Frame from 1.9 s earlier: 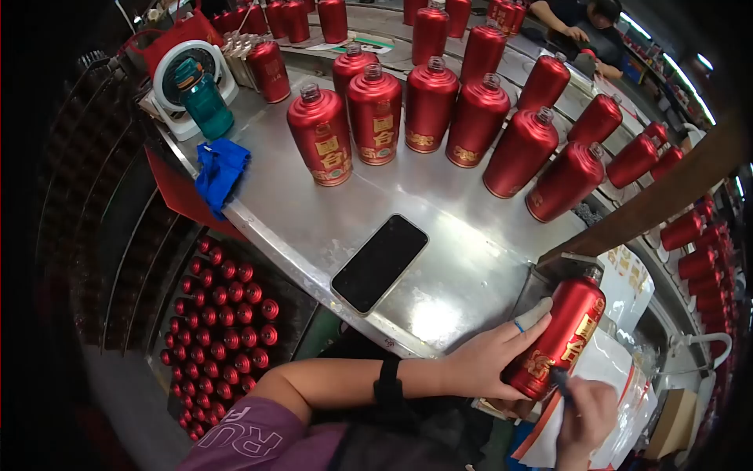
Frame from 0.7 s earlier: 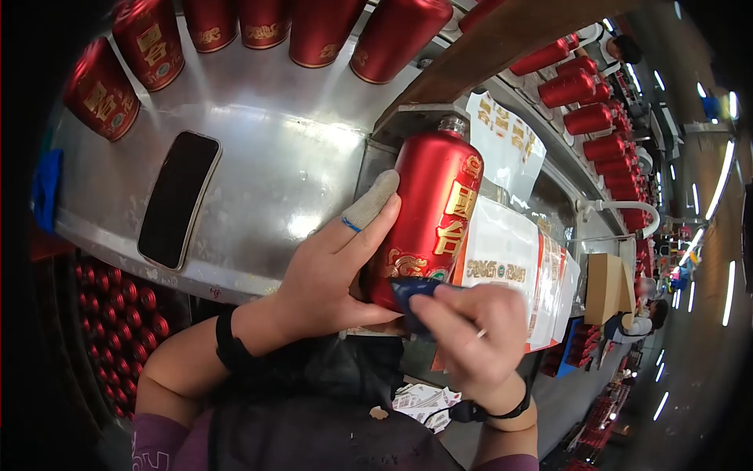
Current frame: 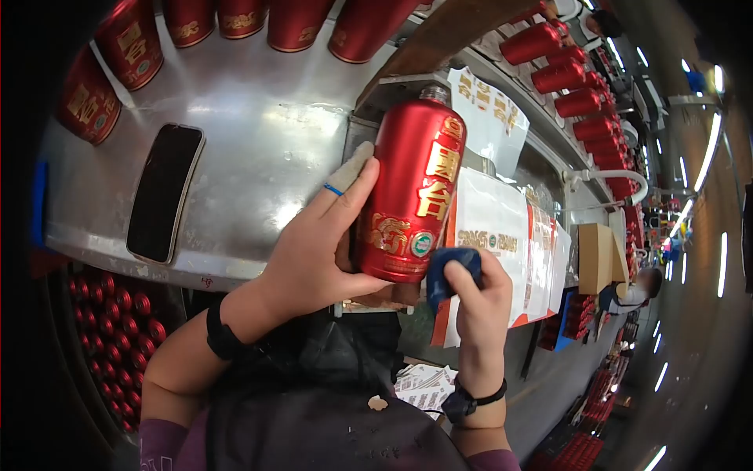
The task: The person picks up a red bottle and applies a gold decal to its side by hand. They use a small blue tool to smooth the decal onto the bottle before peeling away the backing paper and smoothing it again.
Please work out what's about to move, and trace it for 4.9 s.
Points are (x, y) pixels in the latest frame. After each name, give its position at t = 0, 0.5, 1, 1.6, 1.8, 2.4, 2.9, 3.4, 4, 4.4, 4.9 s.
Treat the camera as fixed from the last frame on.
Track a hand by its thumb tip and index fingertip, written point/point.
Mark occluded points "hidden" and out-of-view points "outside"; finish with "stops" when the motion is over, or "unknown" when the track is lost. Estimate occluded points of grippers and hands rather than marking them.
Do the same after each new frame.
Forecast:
red bottle with gold lettering: (414, 188) (401, 181) (414, 184) (372, 183) (366, 185) (372, 185) (379, 181) (380, 183) (389, 181) (398, 183) (398, 177)
small blue squeegee: (451, 272) (438, 265) (560, 266) (567, 254) (569, 251) (573, 244) (565, 245) (566, 240) (576, 256) (576, 253) (612, 296)
thin gold decal strip: hidden hidden hidden hidden hidden hidden hidden hidden (566, 245) (572, 244) (605, 265)
left hand: (384, 276)/(379, 160) (380, 273)/(371, 161) (389, 299)/(422, 278) (321, 302)/(347, 259) (315, 306)/(339, 259) (324, 298)/(339, 247) (331, 296)/(347, 247) (332, 296)/(349, 249) (336, 290)/(362, 242) (341, 293)/(374, 248) (439, 373)/(465, 298)
right hand: (448, 267)/(452, 253) (454, 255)/(463, 241) (577, 255)/(566, 248) (586, 215)/(586, 190) (585, 202)/(579, 177) (574, 225)/(576, 219) (554, 229)/(557, 214) (554, 227)/(556, 225) (581, 234)/(581, 234) (584, 230)/(586, 231) (624, 261)/(626, 260)

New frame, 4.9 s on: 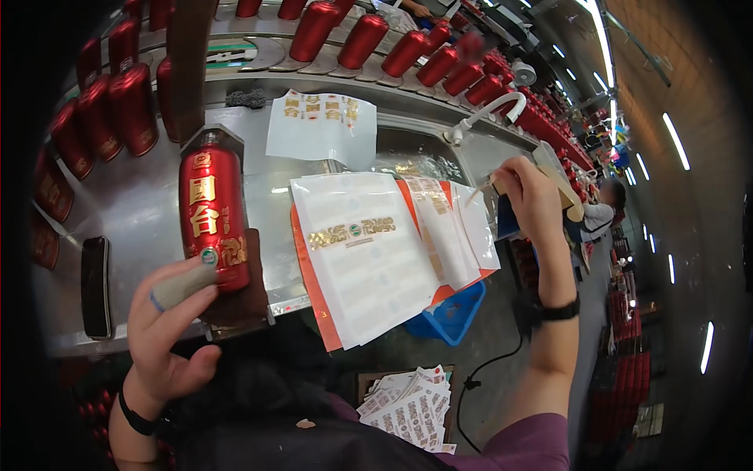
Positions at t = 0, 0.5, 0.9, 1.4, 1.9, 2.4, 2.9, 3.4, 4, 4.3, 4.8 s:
small blue squeegee: (507, 219) (377, 404) (348, 341) (254, 362) (267, 328) (267, 326) (263, 325) (257, 328) (270, 311) (274, 311) (267, 311)
thin gold decal strip: (478, 192) (301, 385) (235, 321) (208, 316) (208, 287) (209, 286) (208, 285) (203, 286) (230, 280) (211, 279) (233, 276)
left hand: (224, 350)/(207, 278) (264, 419)/(282, 384) (189, 351)/(193, 344) (197, 328)/(198, 319) (188, 296)/(189, 295) (189, 291)/(189, 294) (188, 290)/(186, 296) (180, 296)/(144, 232) (198, 294)/(150, 226) (191, 286)/(155, 232) (179, 281)/(159, 233)
right hand: (498, 175)/(502, 173) (356, 349)/(353, 343) (335, 298)/(344, 263) (215, 329)/(213, 310) (225, 288)/(239, 288) (225, 285)/(239, 287) (224, 285)/(238, 286) (220, 283)/(236, 285) (242, 276)/(246, 274) (246, 276)/(249, 272) (239, 273)/(243, 272)

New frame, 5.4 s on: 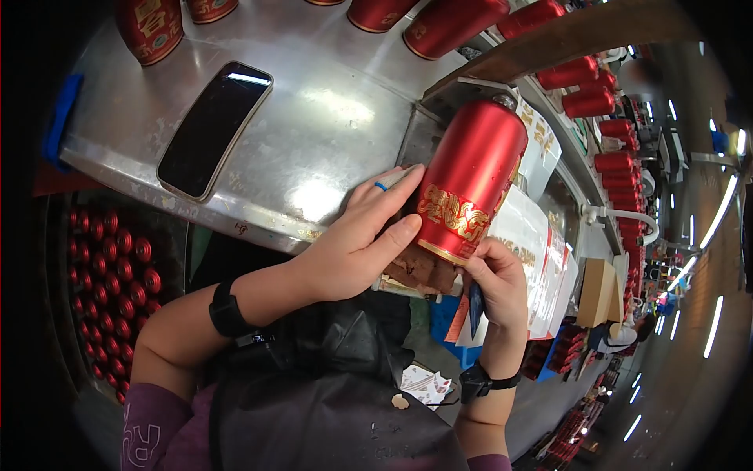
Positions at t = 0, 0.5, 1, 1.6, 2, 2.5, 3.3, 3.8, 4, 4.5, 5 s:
red bottle with gold lettering: (473, 179) (469, 179) (465, 178) (464, 177) (463, 176) (459, 176) (466, 177) (466, 169) (461, 177) stops
small blue squeegee: (475, 306) (474, 308) (480, 314) (483, 317) (475, 313) (472, 310) (474, 308) (473, 314) (475, 315) (482, 323) (476, 316)
thin gold decal strip: (442, 254) (457, 260) (461, 262) (463, 260) (457, 259) (455, 261) (448, 257) (443, 258) (437, 255) (440, 257) (433, 252)
left hand: (417, 237)/(419, 171) (435, 248)/(443, 160) (454, 252)/(449, 160) (456, 249)/(451, 159) (454, 247)/(446, 157) (411, 289)/(444, 280) (395, 283)/(430, 266) (433, 256)/(491, 208) (425, 249)/(480, 187) (420, 250)/(460, 179) (424, 249)/(446, 171)
right hand: (464, 261)/(466, 259) (465, 260)/(465, 259) (470, 264)/(468, 267) (476, 266)/(474, 269) (466, 261)/(463, 264) (460, 257)/(459, 262) (462, 258)/(461, 260) (460, 263)/(462, 265) (461, 265)/(465, 267) (469, 274)/(472, 273) (463, 266)/(467, 269)

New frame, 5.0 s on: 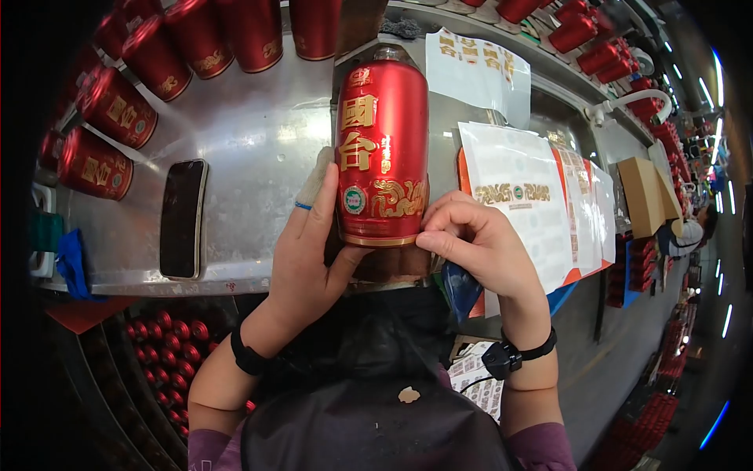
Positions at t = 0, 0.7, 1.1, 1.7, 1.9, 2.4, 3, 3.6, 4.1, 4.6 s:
small blue squeegee: (460, 290) (459, 284) (460, 284) (473, 301) (471, 296) (462, 292) (477, 301) (464, 286) (459, 286) (479, 297)
thin gold decal strip: (381, 240) (388, 242) (393, 241) (398, 242) (393, 241) (382, 242) (388, 242) (381, 241) (383, 241) (394, 243)
left hand: (368, 242)/(333, 161) (352, 278)/(362, 248) (356, 281)/(381, 262) (371, 237)/(385, 175) (369, 240)/(367, 170) (364, 244)/(337, 173) (357, 239)/(335, 174) (342, 270)/(343, 223) (385, 280)/(424, 258) (379, 238)/(372, 156)
right hand: (419, 241)/(431, 241) (415, 239)/(429, 241) (415, 237)/(430, 240) (432, 249)/(444, 248) (432, 246)/(443, 245) (424, 241)/(432, 241) (433, 245)/(437, 246) (422, 235)/(429, 236) (421, 236)/(430, 237) (438, 243)/(439, 244)

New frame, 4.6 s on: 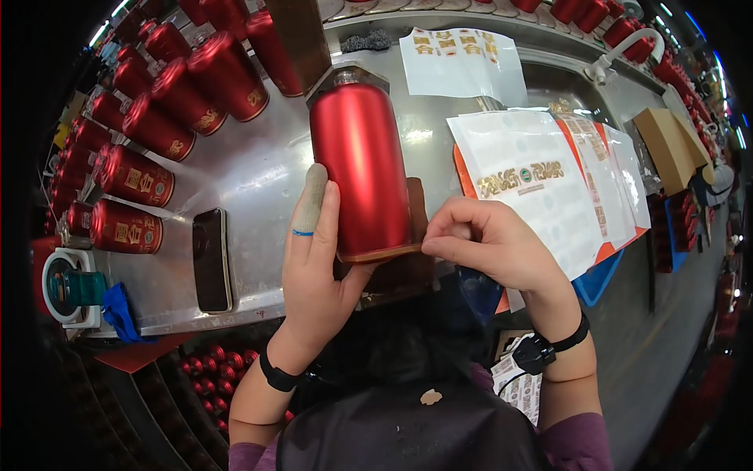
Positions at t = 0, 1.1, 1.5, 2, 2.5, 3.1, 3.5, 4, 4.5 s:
small blue squeegee: (479, 294) (462, 293) (467, 285) (457, 289) (459, 296) (457, 295) (457, 297) (457, 295) hidden
left hand: (374, 251)/(336, 179) (365, 250)/(318, 189) (366, 255)/(333, 195) (378, 245)/(319, 177) stops
right hand: (425, 246)/(430, 247) (413, 246)/(423, 246) (423, 239)/(420, 216) (411, 248)/(407, 199) stops

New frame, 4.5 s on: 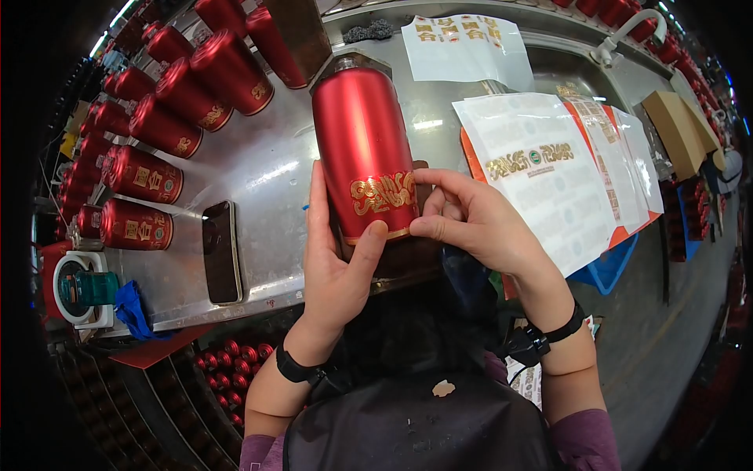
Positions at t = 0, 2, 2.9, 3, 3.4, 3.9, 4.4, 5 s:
red bottle with gold lettering: (365, 152) (366, 151) (354, 154) stops
small blue squeegee: hidden (465, 276) (409, 343) (394, 344) (389, 340) (386, 346) (393, 347) (462, 264)
thin gold decal strip: (398, 233) (392, 236) (367, 237) (364, 237) (360, 238) (363, 239) (389, 235) (390, 235)

